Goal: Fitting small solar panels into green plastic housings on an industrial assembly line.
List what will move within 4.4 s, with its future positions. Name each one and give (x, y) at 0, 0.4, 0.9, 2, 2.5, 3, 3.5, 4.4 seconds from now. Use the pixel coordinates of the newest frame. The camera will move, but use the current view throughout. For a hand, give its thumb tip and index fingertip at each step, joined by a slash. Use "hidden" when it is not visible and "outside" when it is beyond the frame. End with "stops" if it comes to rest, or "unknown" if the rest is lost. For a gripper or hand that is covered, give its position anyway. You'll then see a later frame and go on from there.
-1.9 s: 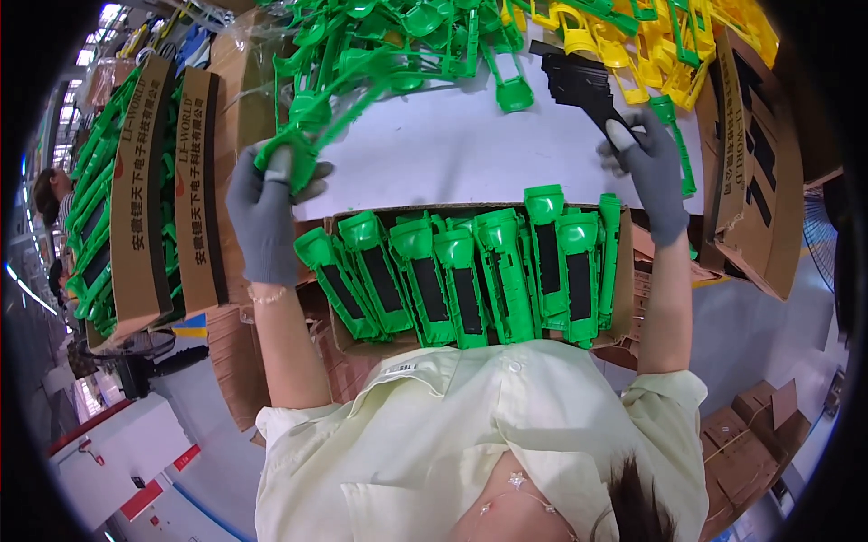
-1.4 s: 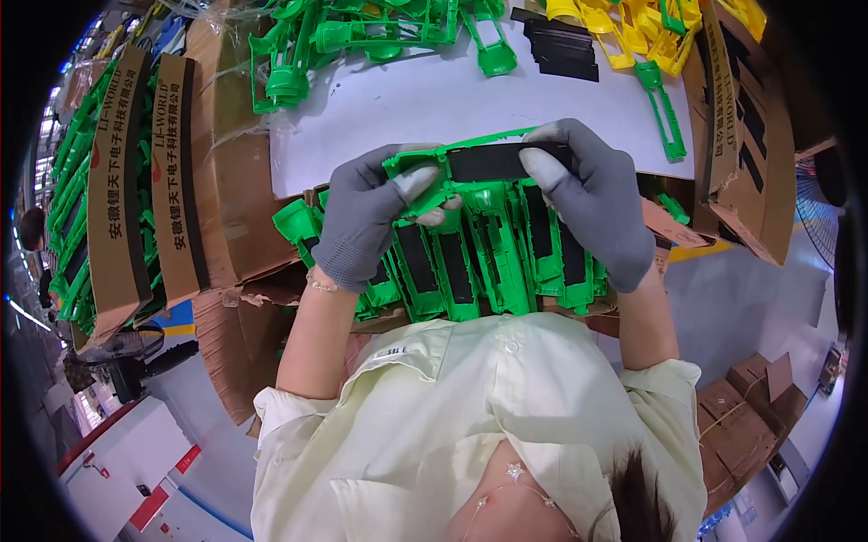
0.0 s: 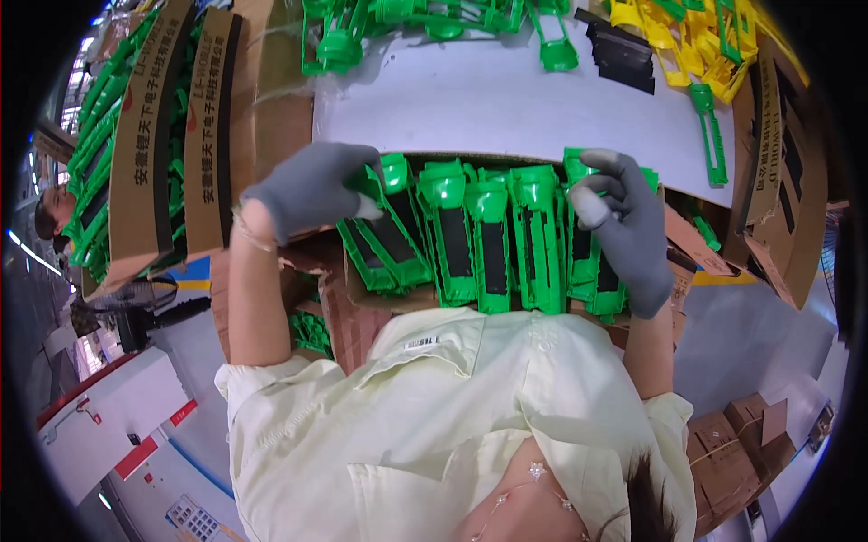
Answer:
green plastic housing: (377, 237) (362, 213) stops
green plastic housing: hidden (458, 17) (448, 78) (533, 172) (542, 189) (438, 179) (393, 213) (393, 213)
small black solar panel: (388, 237) (368, 229) stops
small black solar panel: hidden hidden (626, 80) (558, 172) (559, 194) (455, 185) (400, 207) (400, 207)
left hand: (372, 208)/(369, 176) (387, 22)/outside (388, 86)/(419, 61) (502, 173)/(511, 155) (518, 190)/(525, 170) (410, 172)/(413, 156) (360, 103)/(366, 67) (386, 38)/(381, 34)
right hand: (579, 197)/(588, 160) (640, 151)/(640, 133) (645, 91)/(649, 73) (582, 166)/(594, 161) (595, 185)/(611, 156) (578, 204)/(588, 171) (642, 164)/(642, 146) (612, 80)/(615, 59)

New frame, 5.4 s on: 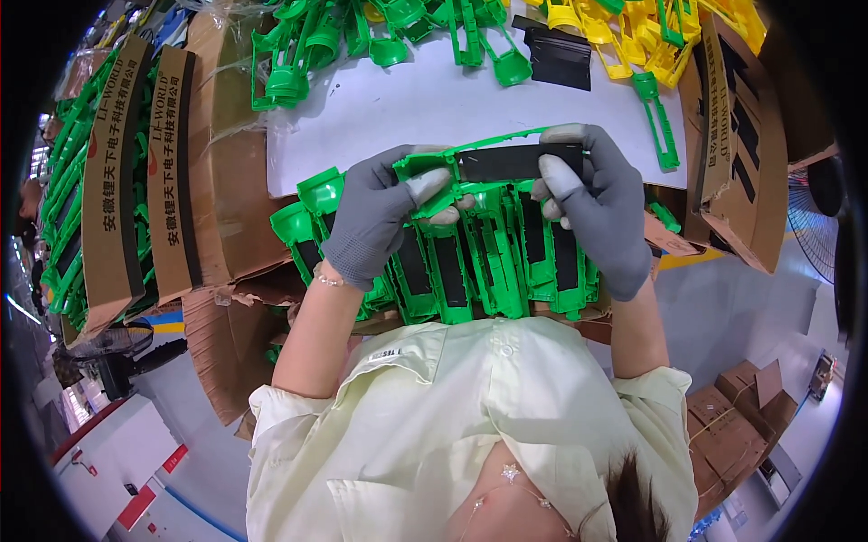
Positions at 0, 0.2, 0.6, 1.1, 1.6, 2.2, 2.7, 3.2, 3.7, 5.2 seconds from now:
green plastic housing: (486, 167) (485, 180) (485, 170) (481, 197) (387, 248) (403, 235) stops
green plastic housing: hidden hidden hidden hidden hidden (367, 40) (352, 73) (470, 153) (476, 169) (496, 162)
green plastic housing: hidden hidden hidden hidden hidden hidden (428, 70) (439, 108) stops
small black solar panel: (517, 163) (514, 176) (508, 170) (495, 201) (455, 220) (404, 246) (404, 246) (404, 246) (404, 246) hidden
small black solar panel: hidden hidden hidden hidden hidden (558, 77) (589, 74) (501, 153) (506, 174) (533, 200)
left hand: (439, 174)/(449, 154) (447, 183)/(454, 165) (464, 184)/(469, 165) (456, 203)/(462, 184) (367, 239)/(367, 209) (383, 55)/(352, 62) (311, 76)/(321, 70) (419, 150)/(433, 142) (455, 176)/(458, 160) (482, 185)/(481, 150)
right hand: (546, 162)/(543, 140) (540, 171)/(538, 155) (529, 163)/(535, 148) (528, 194)/(537, 185) (544, 196)/(544, 151) (572, 84)/(575, 65) (590, 95)/(594, 92) (522, 149)/(523, 143) (515, 173)/(538, 151) (552, 197)/(561, 179)

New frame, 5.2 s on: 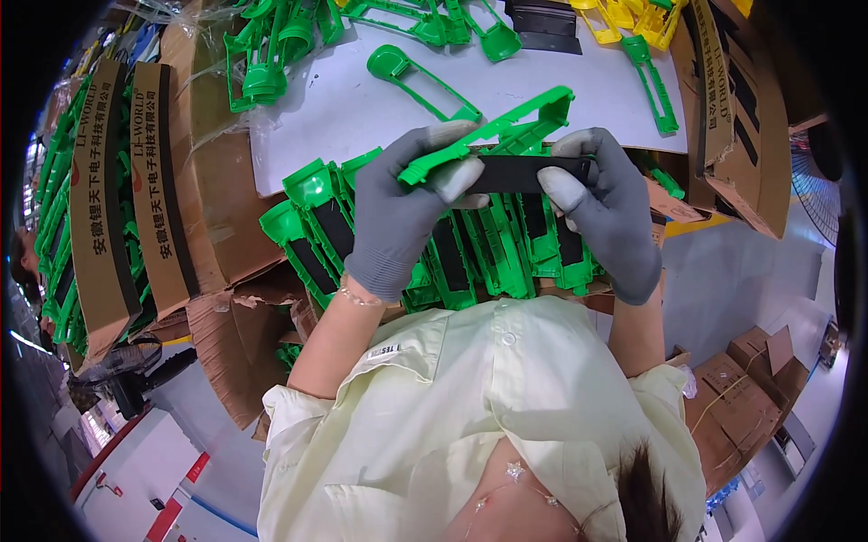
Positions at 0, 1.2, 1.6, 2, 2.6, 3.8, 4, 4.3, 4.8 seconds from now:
green plastic housing: (486, 137) (485, 150) (489, 172) (487, 183) (489, 224) (509, 251) (506, 232) (430, 216) (437, 242)
small black solar panel: (529, 173) (508, 156) (506, 176) (501, 187) (521, 231) (545, 260) (548, 218) (447, 224) (435, 247)
left hand: (472, 161)/(469, 125) (463, 165)/(468, 146) (461, 182)/(468, 156) (459, 188)/(461, 160) (449, 198)/(414, 113) (434, 189)/(461, 193) (419, 203)/(452, 172) (388, 175)/(385, 170) (366, 74)/(396, 49)
right hand: (549, 169)/(557, 149) (531, 146)/(537, 139) (534, 165)/(546, 142) (539, 185)/(555, 171) (562, 256)/(556, 256) (585, 268)/(574, 277) (585, 250)/(586, 222) (532, 259)/(525, 207) (573, 55)/(569, 39)

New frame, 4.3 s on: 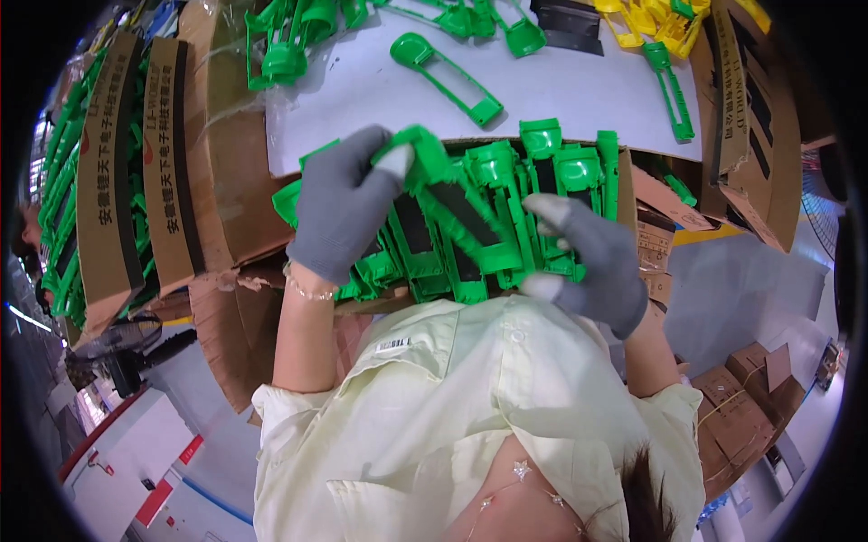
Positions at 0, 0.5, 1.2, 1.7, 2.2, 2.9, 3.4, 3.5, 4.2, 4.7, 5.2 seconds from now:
green plastic housing: (452, 203) (454, 238) stops
green plastic housing: (446, 79) (446, 79) (424, 46) (499, 162) (528, 176) (538, 223) stops
green plastic housing: (514, 24) (514, 24) (514, 24) (514, 24) (514, 24) (514, 24) (505, 41) (503, 45) (482, 85) (529, 134) (559, 193)
small black solar panel: (464, 214) (450, 240) stops
small black solar panel: hidden (567, 44) (613, 64) (531, 159) (545, 187) (544, 238) stops
small black solar panel: hidden hidden hidden hidden hidden (587, 32) (561, 35) (565, 41) (557, 89) (573, 137) (593, 203)
left hand: (409, 161)/(405, 156) (388, 61)/(420, 38) (385, 79)/(398, 54) (455, 157)/(469, 135) (504, 181)/(513, 157) (533, 135)/(557, 97) (508, 29)/(519, 21) (515, 16)/outside (436, 91)/(446, 77) (497, 145)/(506, 123) (545, 186)/(549, 172)
right hand: (547, 255)/(544, 202) (594, 58)/(591, 42) (629, 82)/(625, 75) (559, 154)/(565, 142) (586, 176)/(612, 143) (595, 254)/(612, 239) (579, 49)/(578, 29) (585, 57)/(588, 38) (580, 108)/(575, 95) (573, 136)/(589, 123) (592, 218)/(604, 208)

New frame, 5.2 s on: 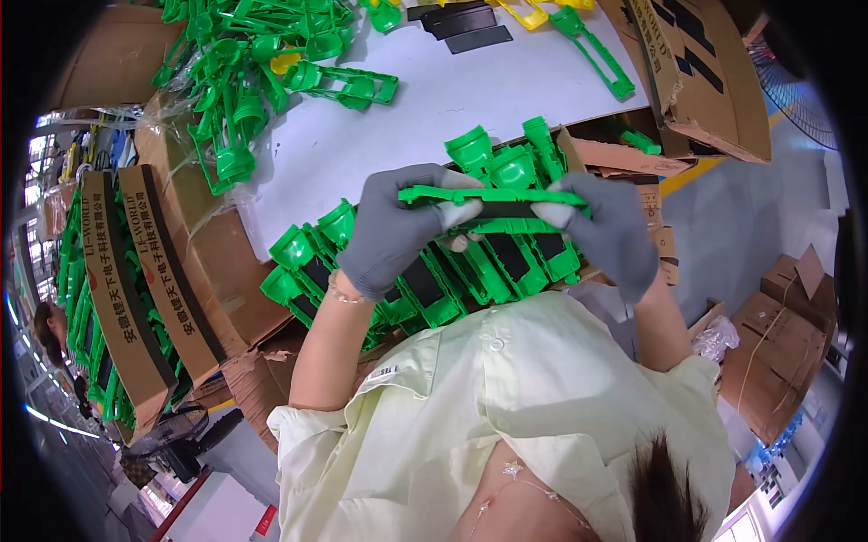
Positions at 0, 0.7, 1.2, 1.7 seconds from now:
green plastic housing: (494, 205) (592, 180) (571, 196) (571, 197)
small black solar panel: (509, 210) (606, 194) hidden hidden
left hand: (474, 204)/(477, 189) (544, 152)/(522, 126) (539, 160)/(538, 129) (359, 80)/(392, 57)
right hand: (540, 213)/(553, 197) (609, 220)/(609, 229) (593, 237)/(591, 198) (548, 97)/(533, 79)

